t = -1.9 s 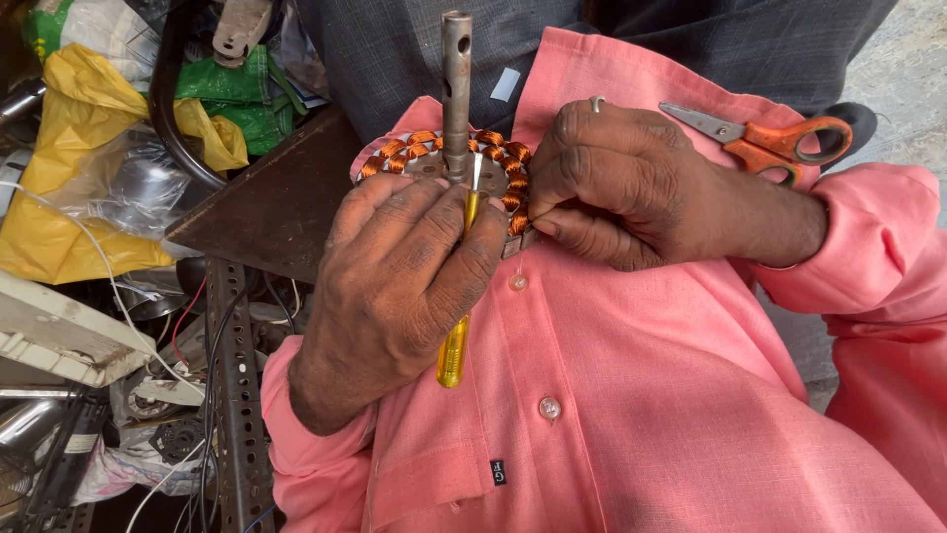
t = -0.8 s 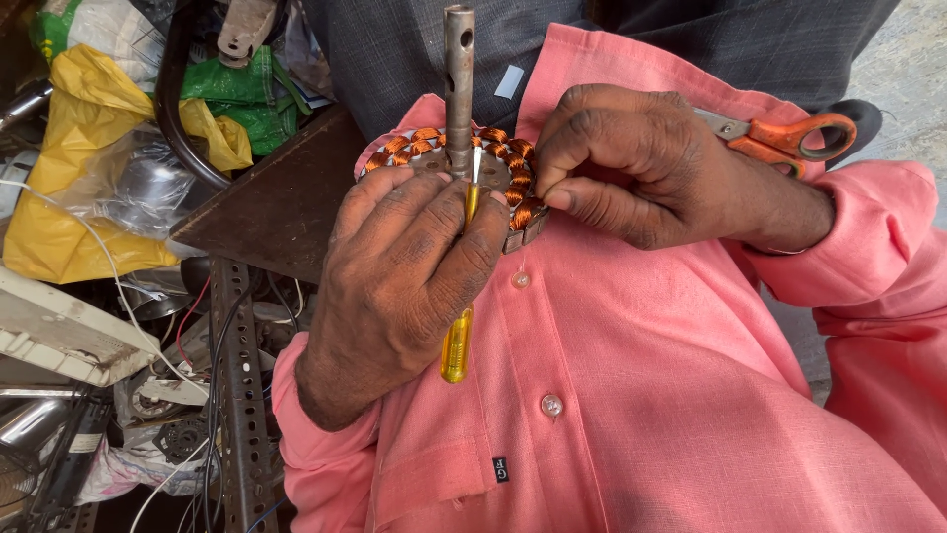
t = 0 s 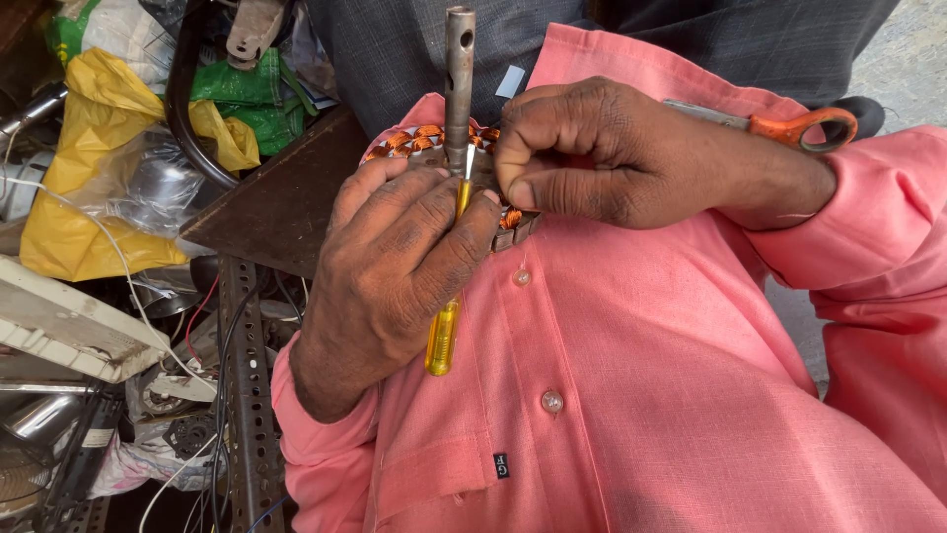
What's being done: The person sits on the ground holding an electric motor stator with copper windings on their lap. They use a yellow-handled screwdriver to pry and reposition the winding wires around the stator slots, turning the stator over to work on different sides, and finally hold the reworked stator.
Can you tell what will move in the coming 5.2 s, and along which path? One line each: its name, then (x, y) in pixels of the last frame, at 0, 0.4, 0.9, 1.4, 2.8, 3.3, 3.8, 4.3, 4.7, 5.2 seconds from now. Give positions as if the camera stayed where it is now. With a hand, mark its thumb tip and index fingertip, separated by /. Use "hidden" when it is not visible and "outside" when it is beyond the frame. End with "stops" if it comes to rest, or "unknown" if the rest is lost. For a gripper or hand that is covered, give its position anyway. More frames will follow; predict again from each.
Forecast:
motor stator with copper windings and shaft: (456, 166) (453, 166) (450, 165) (445, 170) (433, 172) (440, 166) (440, 181) (480, 163) (453, 145) (445, 147)
yellow-handled screwdriver: (450, 287) (439, 283) (432, 281) (424, 284) (418, 287) (453, 284) (388, 297) (390, 275) (299, 317) (359, 321)
left hand: (482, 236)/(499, 202) (471, 239)/(488, 199) (465, 239)/(481, 197) (458, 241)/(470, 195) (462, 231)/(470, 189) (484, 234)/(480, 188) (449, 238)/(446, 189) (467, 266)/(435, 198) (437, 243)/(418, 208) (468, 242)/(445, 231)
right hand: (518, 204)/(523, 199) (519, 185)/(520, 188) (531, 180)/(506, 182) (532, 205)/(519, 191) (528, 217)/(522, 174) (550, 202)/(527, 186) (553, 257)/(544, 146) (529, 242)/(516, 160) (518, 239)/(499, 156) (511, 239)/(491, 166)

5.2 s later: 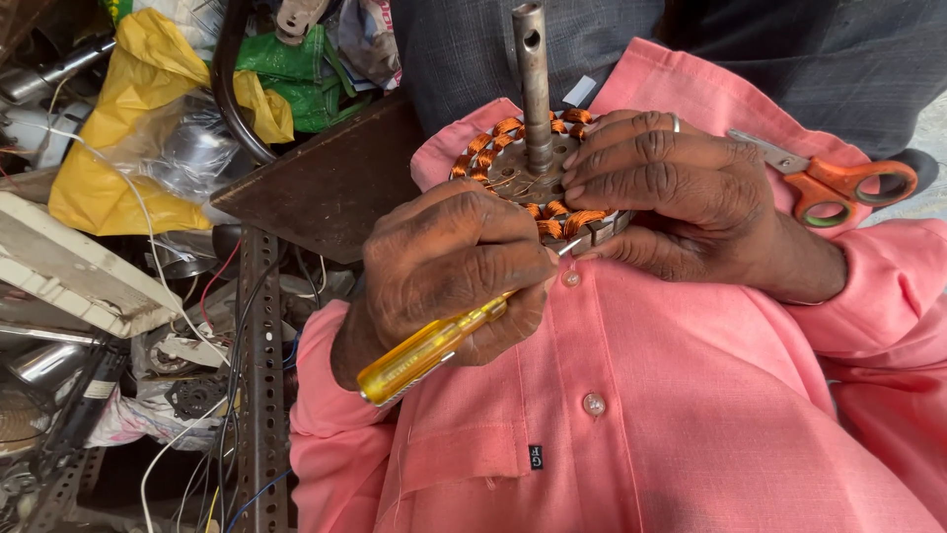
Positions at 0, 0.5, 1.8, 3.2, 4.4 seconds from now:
motor stator with copper windings and shaft: (536, 175) (544, 181) (557, 194) (556, 200) (541, 203)
yellow-handled screwdriver: (451, 332) (461, 348) (463, 347) (440, 302) (421, 318)
left hand: (554, 268)/(545, 260) (556, 282)/(559, 273) (554, 292)/(562, 290) (550, 275)/(541, 264) (536, 279)/(517, 275)
right hand: (586, 266)/(577, 198) (585, 277)/(576, 209) (592, 282)/(584, 217) (594, 283)/(582, 224) (575, 284)/(571, 224)

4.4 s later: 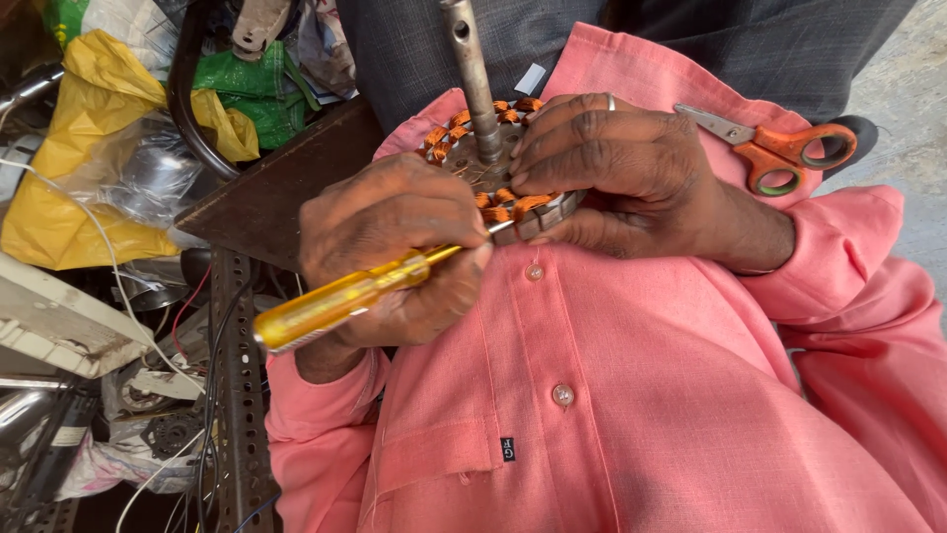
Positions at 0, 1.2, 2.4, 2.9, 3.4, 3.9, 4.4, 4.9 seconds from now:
motor stator with copper windings and shaft: (496, 167) (454, 169) (458, 166) (458, 169) (461, 169) (465, 171) (486, 180) (500, 257)
yellow-handled screwdriver: (373, 284) (300, 278) (362, 327) (321, 296) (356, 314) (377, 325) (366, 301) (439, 329)
left hand: (491, 235)/(471, 231) (412, 230)/(394, 220) (449, 241)/(432, 241) (431, 240)/(409, 236) (454, 253)/(435, 254) (473, 249)/(449, 249) (439, 226)/(412, 209) (506, 280)/(473, 275)
right hand: (538, 249)/(527, 185) (473, 256)/(455, 180) (487, 251)/(469, 178) (501, 254)/(483, 187) (508, 259)/(491, 197) (508, 252)/(494, 193) (521, 245)/(507, 175) (542, 271)/(524, 232)

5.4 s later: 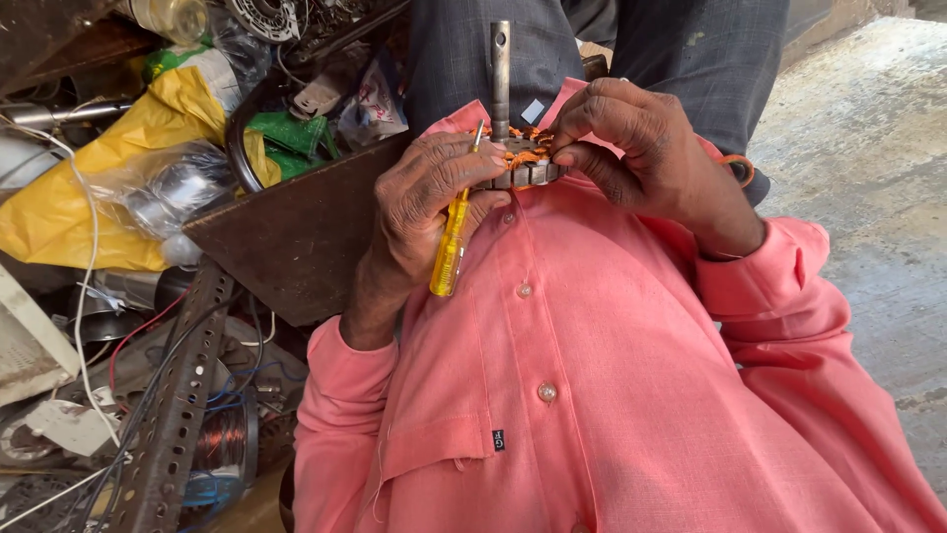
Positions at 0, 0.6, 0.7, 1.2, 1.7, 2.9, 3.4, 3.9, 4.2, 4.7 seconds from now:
motor stator with copper windings and shaft: (509, 157) (516, 161) (516, 159) (523, 154) (510, 133) (510, 66) (491, 90) (501, 87) (508, 89) (525, 84)
yellow-handled screwdriver: (454, 222) (460, 227) (460, 225) (448, 214) (424, 182) (487, 210) (442, 244) (370, 220) (439, 102) (454, 110)
left hand: (514, 203)/(497, 163) (517, 208)/(504, 170) (517, 208)/(504, 170) (511, 197)/(494, 159) (494, 158)/(471, 121) (535, 100)/(519, 106) (449, 174)/(438, 162) (372, 187)/(364, 176) (458, 53)/(460, 28) (492, 50)/(501, 33)
right hand: (551, 160)/(556, 140) (562, 166)/(552, 148) (566, 164)/(554, 149) (580, 131)/(577, 126) (534, 171)/(543, 119) (515, 102)/(525, 51) (519, 107)/(537, 40) (552, 64)/(537, 42) (560, 35)/(547, 44) (577, 34)/(564, 31)

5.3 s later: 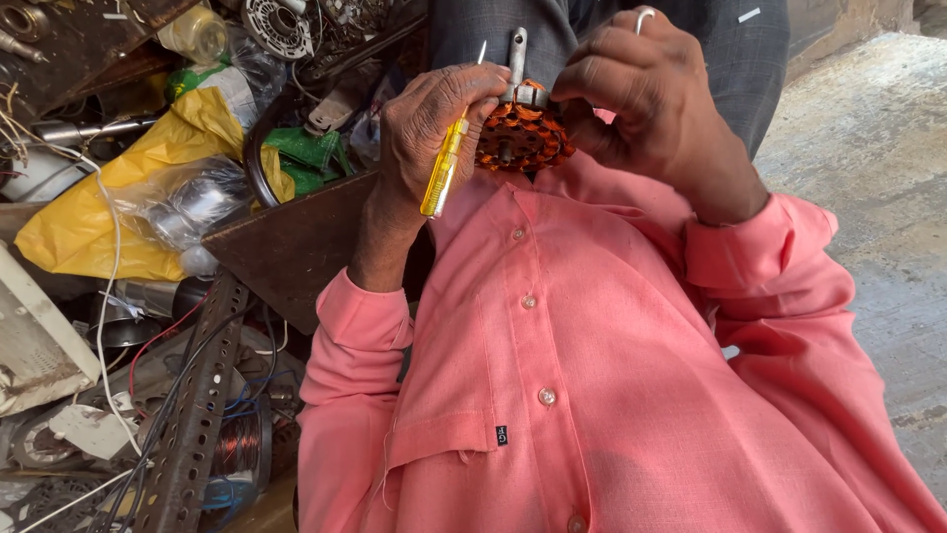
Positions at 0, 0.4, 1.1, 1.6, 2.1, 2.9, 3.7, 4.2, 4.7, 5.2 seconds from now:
motor stator with copper windings and shaft: (516, 126) (514, 127) (538, 122) (542, 133) (540, 135) (505, 105) (519, 103) (511, 113) (526, 118) (519, 124)
yellow-handled screwdriver: (450, 147) (445, 143) (496, 195) (495, 181) (492, 179) (509, 183) (500, 142) (479, 162) (510, 170) (491, 183)
left hand: (497, 96)/(495, 82) (493, 97)/(491, 79) (531, 155)/(534, 139) (529, 131)/(539, 117) (528, 132)/(538, 124) (526, 133)/(527, 116) (505, 105)/(510, 82) (484, 125)/(493, 111) (504, 135)/(518, 116) (477, 165)/(491, 150)
right hand: (566, 112)/(568, 96) (566, 112)/(565, 97) (569, 103)/(562, 97) (567, 101)/(571, 94) (546, 170)/(557, 119) (527, 137)/(521, 80) (498, 113)/(501, 71) (496, 137)/(495, 88) (500, 146)/(499, 84) (506, 158)/(498, 99)

